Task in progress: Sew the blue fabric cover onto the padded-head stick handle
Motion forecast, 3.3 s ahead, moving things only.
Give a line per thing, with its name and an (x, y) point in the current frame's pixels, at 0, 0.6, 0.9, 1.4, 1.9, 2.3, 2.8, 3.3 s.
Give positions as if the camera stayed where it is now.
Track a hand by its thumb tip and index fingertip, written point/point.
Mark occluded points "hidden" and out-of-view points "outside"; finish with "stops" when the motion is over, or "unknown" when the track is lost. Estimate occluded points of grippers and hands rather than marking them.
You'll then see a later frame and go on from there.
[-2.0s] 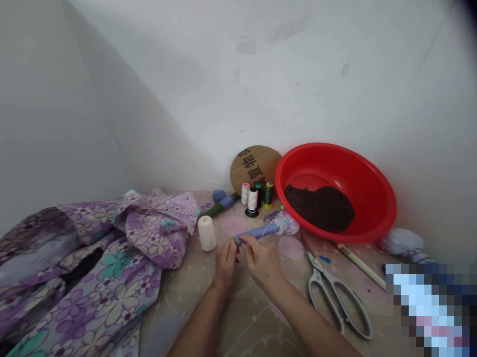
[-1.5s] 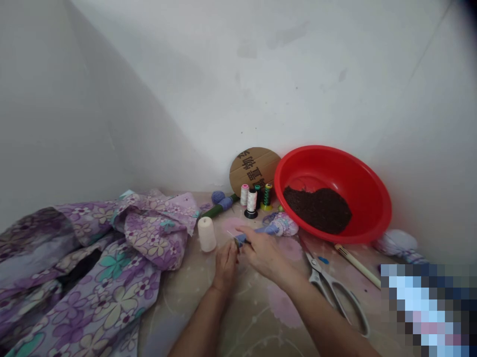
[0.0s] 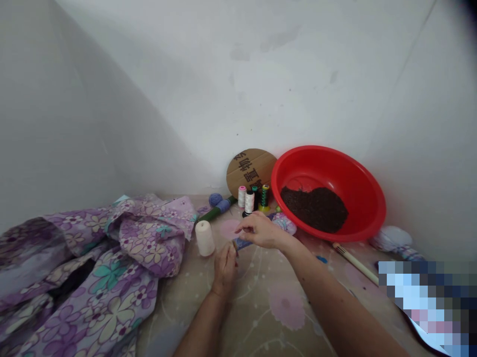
sewing needle with thread: (236, 233) (253, 202) (277, 190) (250, 206) (253, 207) (257, 208) (287, 195) (249, 242)
right hand: (241, 236)/(236, 234) (253, 202)/(255, 207) (269, 189)/(273, 198) (255, 208)/(253, 213) (258, 209)/(256, 213) (261, 210)/(259, 215) (291, 201)/(290, 195) (256, 246)/(248, 244)

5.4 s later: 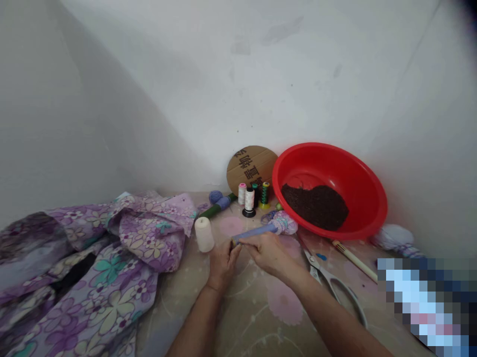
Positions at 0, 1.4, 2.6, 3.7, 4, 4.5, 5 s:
sewing needle with thread: (236, 240) (238, 237) (227, 233) (239, 234) (237, 237) (284, 196) (238, 230)
right hand: (251, 246)/(239, 243) (249, 247)/(240, 239) (230, 234)/(230, 238) (243, 240)/(242, 234) (240, 235)/(243, 240) (287, 197)/(284, 202) (242, 238)/(238, 230)

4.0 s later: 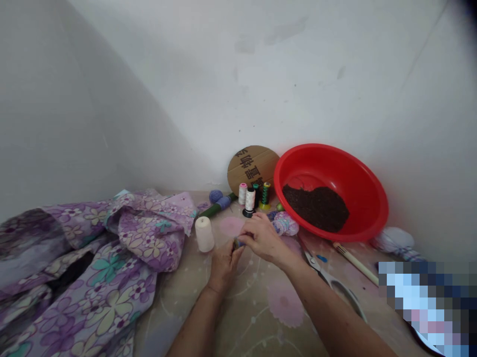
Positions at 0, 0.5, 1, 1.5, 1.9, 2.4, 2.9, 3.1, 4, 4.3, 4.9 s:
sewing needle with thread: (238, 237) (286, 197) (239, 230) (242, 229) (243, 231) (245, 233) (251, 230) (252, 229) (238, 240) stops
right hand: (241, 235)/(244, 240) (289, 197)/(286, 203) (243, 238)/(239, 230) (242, 231)/(245, 238) (245, 232)/(248, 240) (247, 235)/(251, 243) (258, 233)/(252, 232) (258, 234)/(251, 236) (252, 245)/(241, 243) (252, 244)/(241, 243) (251, 247)/(243, 248)

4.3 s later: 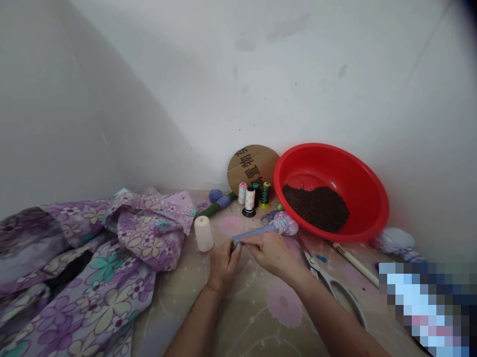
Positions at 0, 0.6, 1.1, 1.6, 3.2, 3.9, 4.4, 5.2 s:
sewing needle with thread: (238, 240) (239, 241) (239, 240) (241, 238) (319, 182) (240, 231) (247, 213) (265, 215)
right hand: (251, 244)/(240, 243) (250, 247)/(242, 248) (247, 243)/(242, 244) (246, 241)/(241, 238) (325, 182)/(318, 182) (243, 235)/(240, 232) (249, 217)/(249, 222) (268, 218)/(267, 222)

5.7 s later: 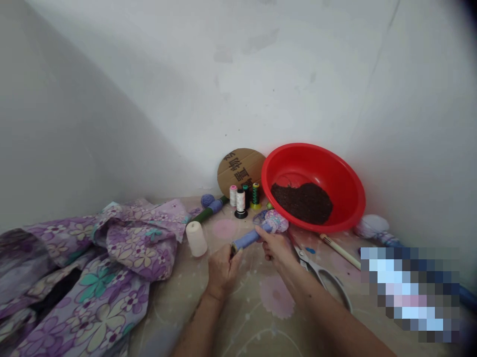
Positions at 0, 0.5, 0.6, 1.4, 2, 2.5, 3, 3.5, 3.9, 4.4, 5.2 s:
left hand: (238, 253)/(235, 262) (250, 260)/(243, 266) (251, 261)/(244, 266) (272, 265)/(266, 263) (254, 261)/(258, 249) (247, 244)/(243, 236) (247, 254)/(241, 261) (244, 250)/(238, 259) (243, 250)/(236, 259) (244, 250)/(238, 259) (246, 253)/(246, 262)

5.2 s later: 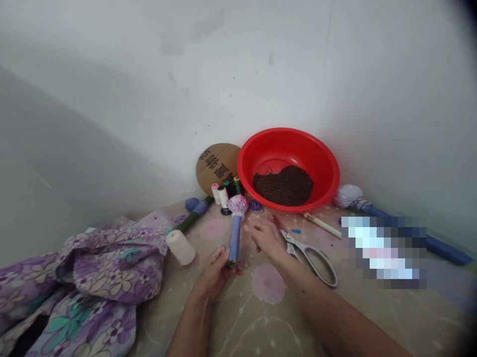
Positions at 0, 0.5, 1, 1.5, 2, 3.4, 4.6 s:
sewing needle with thread: hidden (246, 247) (243, 262) (239, 265) (238, 266) (238, 260) (231, 251)

